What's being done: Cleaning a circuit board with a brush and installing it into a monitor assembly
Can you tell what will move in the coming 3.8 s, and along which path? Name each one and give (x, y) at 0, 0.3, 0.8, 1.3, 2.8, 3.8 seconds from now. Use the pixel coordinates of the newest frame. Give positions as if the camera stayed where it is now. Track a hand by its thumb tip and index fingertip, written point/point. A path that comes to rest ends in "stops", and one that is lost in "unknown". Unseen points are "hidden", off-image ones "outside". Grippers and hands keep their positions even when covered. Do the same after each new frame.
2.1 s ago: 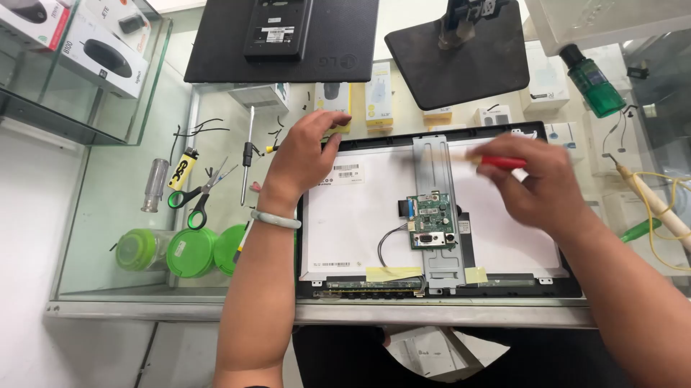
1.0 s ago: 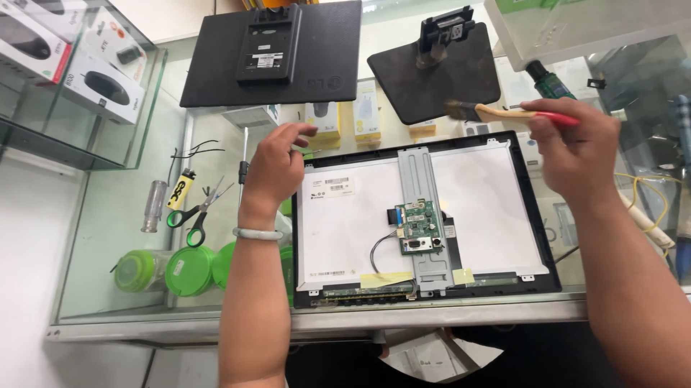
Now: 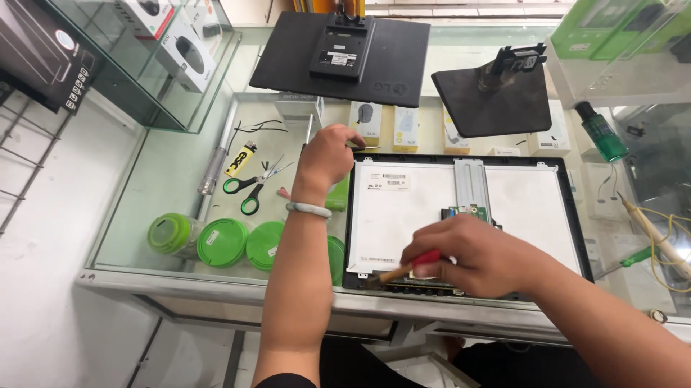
red-tipped wooden paintbrush: (404, 269) (388, 196) (432, 246) (536, 273) (572, 275) (565, 218)
left hand: (339, 147)/(366, 148) (341, 145)/(368, 144) (346, 149)/(374, 143) (355, 147)/(378, 141) (371, 150)/(388, 147) (373, 149)/(391, 143)
right hand: (411, 267)/(410, 274) (400, 211)/(397, 208) (453, 259)/(446, 244) (573, 267)/(554, 264) (546, 271)/(555, 297) (550, 222)/(566, 229)

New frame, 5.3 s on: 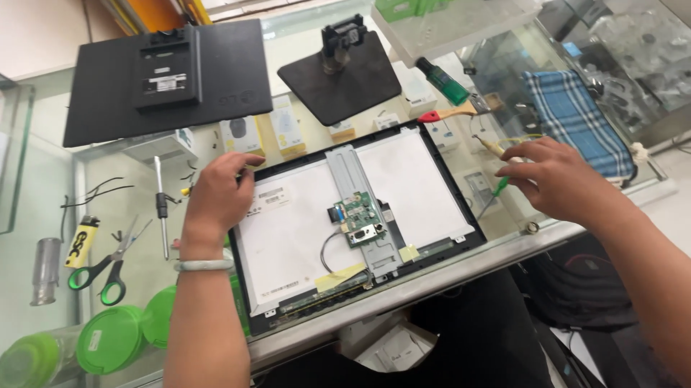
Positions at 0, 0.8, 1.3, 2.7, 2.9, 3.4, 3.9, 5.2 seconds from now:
green-handled screwdriver: (494, 194) (486, 123) (384, 100) (364, 170) (361, 176) (366, 168) (358, 178) (366, 180)
left hand: (246, 171)/(263, 162) (250, 172)/(266, 161) (249, 172)/(265, 162) (264, 175)/(276, 166) stops
right hand: (512, 179)/(499, 178) (489, 133)/(490, 113) (397, 93)/(388, 86) (359, 176)/(355, 159) (353, 191)/(350, 166) (356, 170)/(356, 159) (350, 184)/(341, 172) (371, 167)/(376, 166)

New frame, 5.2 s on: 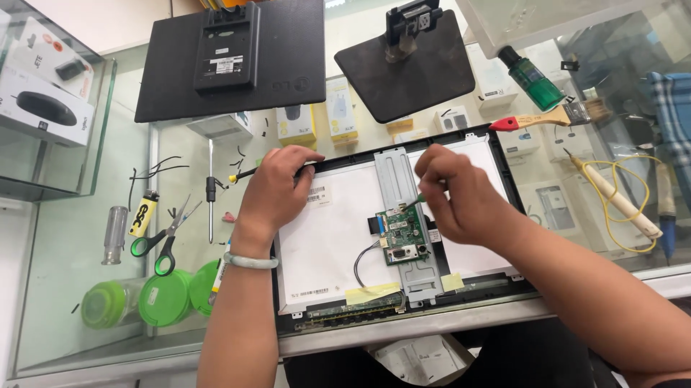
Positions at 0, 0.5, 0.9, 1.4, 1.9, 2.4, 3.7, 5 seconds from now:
left hand: (308, 169)/(321, 161) (413, 211)/(422, 192) (411, 197)/(412, 193) (410, 203)/(406, 201) (415, 205)/(405, 191) (415, 190)/(402, 183) (410, 204)/(412, 189) (406, 203)/(416, 191)
right hand: (423, 184)/(430, 183) (411, 180)/(414, 162) (406, 191)/(405, 182) (401, 197)/(403, 195) (403, 198)/(396, 191) (394, 196)/(396, 190) (400, 213)/(407, 185) (400, 207)/(406, 171)

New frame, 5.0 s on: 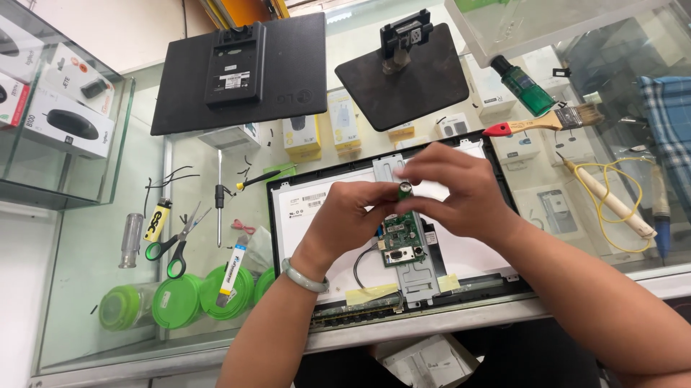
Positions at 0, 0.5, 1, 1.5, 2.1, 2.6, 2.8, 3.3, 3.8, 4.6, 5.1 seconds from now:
left hand: (401, 205)/(410, 193) (404, 209)/(406, 206) (402, 208)/(403, 209) (412, 210)/(402, 207) (400, 217)/(399, 220) (402, 213)/(401, 216) (403, 211)/(401, 213) (400, 212)/(410, 209) (402, 212)/(405, 210) (406, 218)/(408, 215) (408, 212)/(399, 215)
right hand: (394, 208)/(398, 173) (390, 222)/(384, 200) (404, 193)/(390, 192) (401, 198)/(387, 191) (396, 216)/(386, 212) (392, 213)/(388, 213) (396, 210)/(388, 213) (406, 203)/(408, 196) (400, 216)/(400, 211) (404, 207)/(406, 199) (401, 210)/(404, 200)

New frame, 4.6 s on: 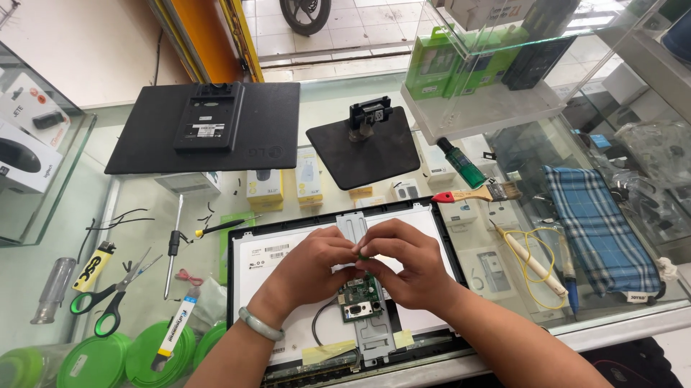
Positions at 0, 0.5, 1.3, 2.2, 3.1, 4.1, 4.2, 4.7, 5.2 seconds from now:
green-handled screwdriver: (362, 259) (360, 258) (364, 249) (368, 243) hidden hidden hidden hidden (456, 171)
left hand: (360, 272)/(362, 269) (362, 267)/(353, 269) (356, 269)/(353, 263) (362, 264)/(357, 259) (350, 235)/(348, 245) (351, 242)/(359, 230) (353, 245)/(361, 232) (349, 244)/(358, 235) (334, 260)/(350, 259)
right hand: (360, 261)/(362, 253) (357, 264)/(360, 254) (359, 255)/(363, 251) (367, 247)/(369, 234) (358, 246)/(354, 241) (510, 175)/(509, 172) (500, 175)/(500, 171) (513, 153)/(515, 151) (448, 162)/(455, 144)

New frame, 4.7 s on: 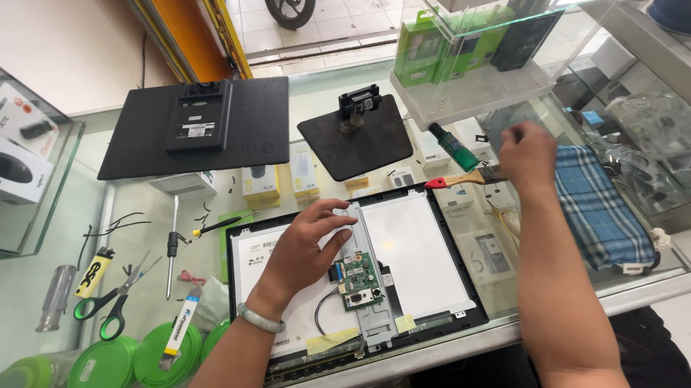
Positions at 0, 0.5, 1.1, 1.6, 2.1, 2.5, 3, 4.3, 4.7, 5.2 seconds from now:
green-handled screwdriver: hidden (451, 153) (382, 245) (378, 237) (378, 236) (399, 227) (375, 240) (385, 218) (389, 211) (377, 243)
green circuit board: (358, 281) (358, 281) (358, 276) (359, 276) (358, 276) (358, 274) (357, 276) (332, 268) (329, 270) (354, 270)
left hand: (348, 233)/(357, 223) (334, 249)/(350, 247) (324, 249)/(334, 259) (326, 249)/(335, 259) (329, 248)/(336, 260) (336, 251)/(334, 256) (335, 251)/(332, 257) (346, 306)/(342, 227) (339, 309)/(327, 246) (357, 290)/(346, 230)
right hand: (507, 133)/(509, 131) (442, 145)/(448, 126) (377, 250)/(373, 250) (368, 240)/(367, 247) (367, 238)/(363, 245) (384, 239)/(372, 230) (363, 246)/(362, 256) (365, 219)/(364, 235) (373, 209)/(371, 221) (358, 248)/(359, 264)

